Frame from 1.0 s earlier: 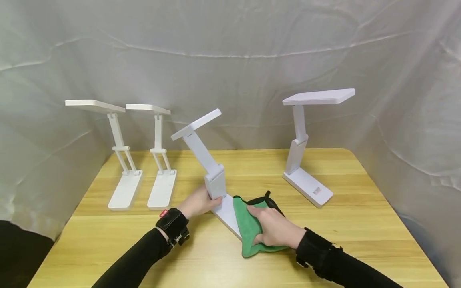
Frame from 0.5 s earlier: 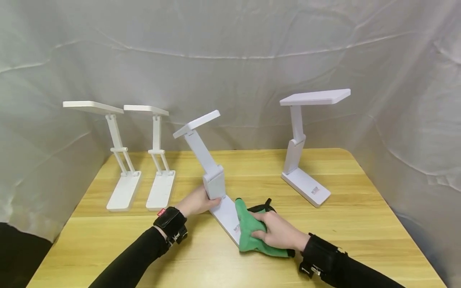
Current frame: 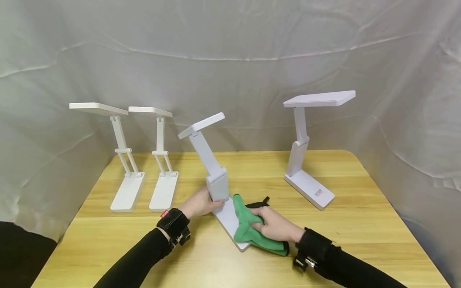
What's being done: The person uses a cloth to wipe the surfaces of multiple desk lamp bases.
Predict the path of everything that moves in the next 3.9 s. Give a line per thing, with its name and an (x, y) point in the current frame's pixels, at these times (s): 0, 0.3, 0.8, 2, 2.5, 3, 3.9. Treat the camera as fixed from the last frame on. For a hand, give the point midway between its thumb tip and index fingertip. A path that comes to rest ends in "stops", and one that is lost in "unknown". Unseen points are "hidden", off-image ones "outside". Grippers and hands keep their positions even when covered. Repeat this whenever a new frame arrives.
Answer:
green cloth with black trim: (255, 226) (251, 222) (243, 216) (253, 228) (258, 235) (248, 223) (251, 236)
right hand: (246, 217) (244, 214) (236, 208) (242, 217) (248, 225) (240, 215) (246, 243)

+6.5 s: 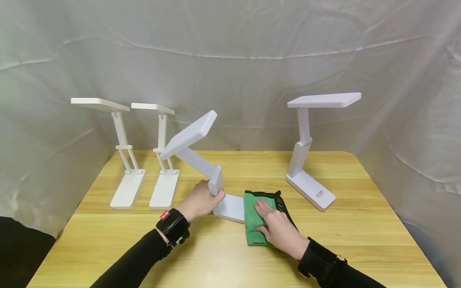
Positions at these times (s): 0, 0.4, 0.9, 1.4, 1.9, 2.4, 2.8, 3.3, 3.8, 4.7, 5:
green cloth with black trim: (264, 218) (264, 213) (265, 224) (264, 225) (264, 222) (262, 210) (263, 212) (263, 227) (263, 225) (263, 214) (256, 207)
left hand: (224, 190) (225, 206) stops
right hand: (257, 216) (259, 208) (262, 207) (263, 208) (262, 207) (261, 199) (261, 200) (262, 212) (261, 209) (260, 202) (247, 200)

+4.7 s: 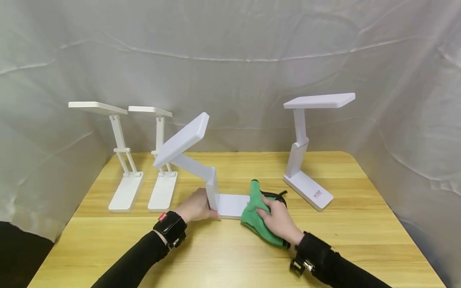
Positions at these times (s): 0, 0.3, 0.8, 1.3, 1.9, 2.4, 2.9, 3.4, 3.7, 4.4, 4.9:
green cloth with black trim: (261, 214) (254, 208) (256, 219) (240, 218) (242, 233) (246, 233) (247, 234) (250, 233) (264, 234) (268, 223) (267, 224)
left hand: (221, 209) (221, 209) (221, 204) (219, 199) (219, 199) (219, 199) (219, 200) (219, 200) (215, 198) (207, 200) (231, 231)
right hand: (258, 202) (245, 200) (247, 211) (230, 213) (234, 236) (244, 243) (237, 242) (254, 240) (258, 227) (263, 209) (263, 211)

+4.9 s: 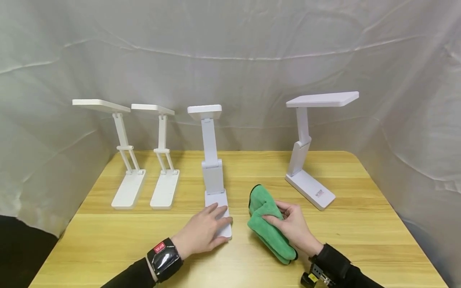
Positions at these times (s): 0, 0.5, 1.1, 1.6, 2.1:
pale lavender folding desk lamp: (212, 163) (202, 146) (204, 143) stops
green cloth with black trim: (269, 222) (267, 223) (267, 223) (299, 212) (316, 211)
left hand: (232, 229) (218, 207) (220, 202) (276, 150) (306, 144)
right hand: (264, 209) (263, 210) (262, 210) (302, 199) (321, 197)

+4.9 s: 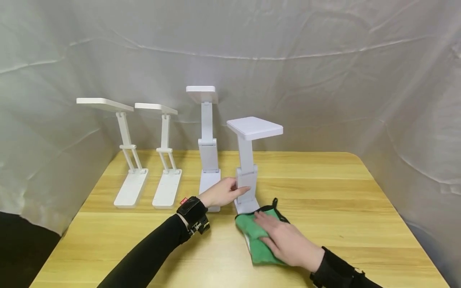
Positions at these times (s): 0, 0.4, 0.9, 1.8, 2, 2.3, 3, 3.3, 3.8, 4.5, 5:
pale lavender folding desk lamp: (247, 170) (247, 169) (246, 170) (245, 170) (246, 170) (246, 169) (246, 169) (246, 169) (246, 170) (243, 173) (239, 178)
green cloth with black trim: (261, 233) (258, 229) (258, 226) (265, 229) (271, 227) (263, 223) (264, 220) (275, 228) (266, 222) (269, 222) (274, 219)
right hand: (255, 227) (249, 222) (254, 213) (256, 219) (264, 216) (257, 212) (259, 211) (265, 220) (259, 216) (258, 217) (266, 227)

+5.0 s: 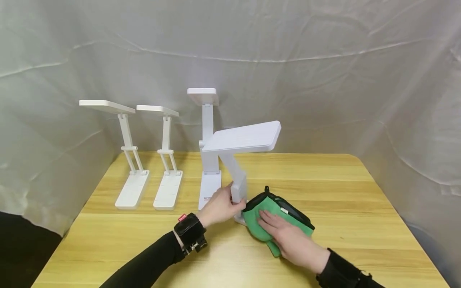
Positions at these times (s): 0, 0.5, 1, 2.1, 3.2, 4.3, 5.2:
green cloth with black trim: (274, 221) (275, 214) (268, 219) (263, 221) (268, 219) (264, 222) (270, 223)
right hand: (266, 229) (255, 215) (260, 222) (252, 216) (256, 212) (253, 215) (258, 222)

